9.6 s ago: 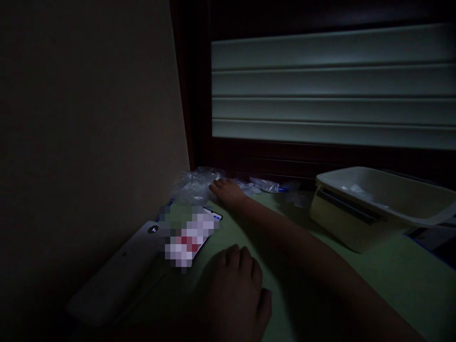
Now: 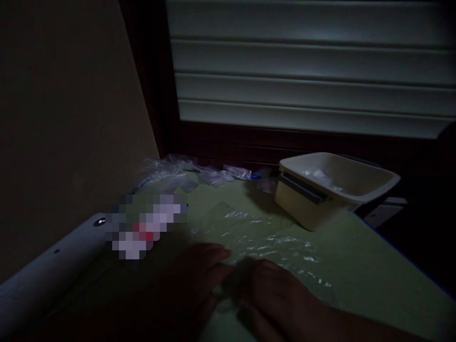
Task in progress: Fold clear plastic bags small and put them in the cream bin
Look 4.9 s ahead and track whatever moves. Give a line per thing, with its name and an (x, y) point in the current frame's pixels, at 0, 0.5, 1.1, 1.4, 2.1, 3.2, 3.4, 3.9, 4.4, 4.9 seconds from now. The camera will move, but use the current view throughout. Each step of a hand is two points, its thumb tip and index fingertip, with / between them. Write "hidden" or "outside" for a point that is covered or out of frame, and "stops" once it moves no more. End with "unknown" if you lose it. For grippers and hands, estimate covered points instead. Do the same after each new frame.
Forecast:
left hand: (207, 292)/(233, 277) (218, 275)/(228, 280) (222, 271)/(223, 284) (213, 267)/(216, 277) (208, 256)/(221, 260) unknown
right hand: (244, 302)/(236, 316) (257, 289)/(248, 298) (259, 286)/(247, 293) (250, 307)/(233, 313) (240, 308)/(225, 310) (232, 319)/(218, 288) (230, 315)/(217, 281) (231, 316)/(220, 269) (235, 307)/(228, 262) (240, 305)/(234, 275)

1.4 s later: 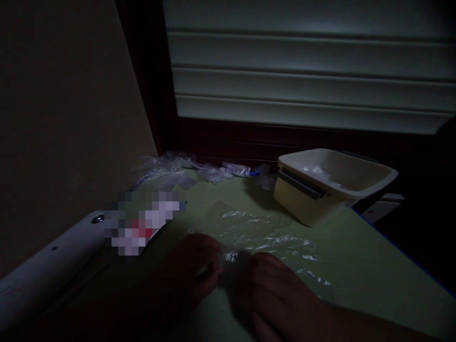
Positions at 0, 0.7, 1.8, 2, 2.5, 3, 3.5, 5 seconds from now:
left hand: (212, 263)/(215, 272) (206, 252)/(219, 256) unknown
right hand: (248, 301)/(231, 307) (239, 303)/(224, 304) (230, 313)/(217, 283) (229, 309)/(216, 276) (229, 310)/(219, 265) (233, 302)/(227, 258) (239, 299)/(232, 270) (250, 302)/(240, 291)

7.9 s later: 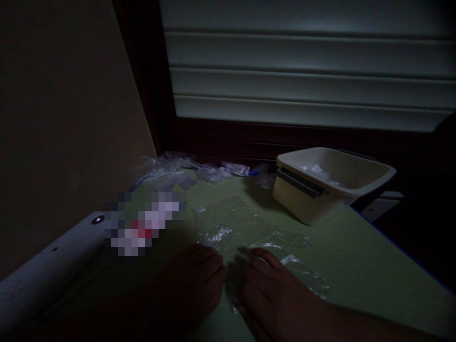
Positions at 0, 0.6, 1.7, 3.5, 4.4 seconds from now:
clear plastic bag: (248, 245) (249, 247) (248, 247) (250, 258) (247, 256)
right hand: (237, 298)/(239, 305) (239, 303)/(241, 315) (240, 299)/(242, 312) outside (246, 324)/(251, 324)

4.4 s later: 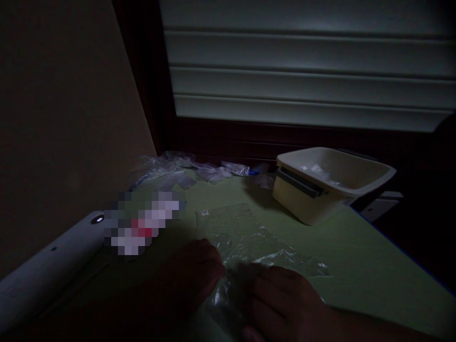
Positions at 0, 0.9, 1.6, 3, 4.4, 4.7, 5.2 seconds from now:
clear plastic bag: (247, 256) (247, 257) (242, 246) (238, 251) stops
left hand: (211, 271)/(218, 288) (215, 280)/(224, 289) (226, 294)/(226, 296) (219, 277)/(223, 280) (223, 285)/(218, 294) (221, 284)/(219, 295) (225, 283)/(221, 290)
right hand: (245, 324)/(250, 324) outside/(246, 335) (240, 292)/(230, 278) (245, 305)/(237, 307) (244, 302)/(238, 303) (234, 332)/(236, 336) (226, 341)/(238, 337)

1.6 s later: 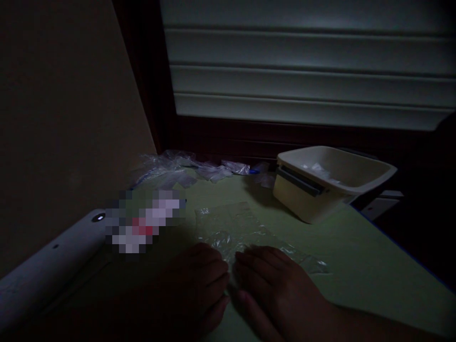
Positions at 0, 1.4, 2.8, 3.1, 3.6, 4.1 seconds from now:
left hand: (227, 290)/(227, 293) (219, 273)/(223, 277) (224, 282)/(218, 291) (222, 281)/(220, 291) (225, 279)/(222, 286) (221, 281)/(219, 289)
right hand: (241, 288)/(230, 274) (245, 301)/(238, 302) (244, 298)/(238, 299) (234, 327)/(237, 331) (227, 335)/(238, 332) (250, 320)/(239, 321)

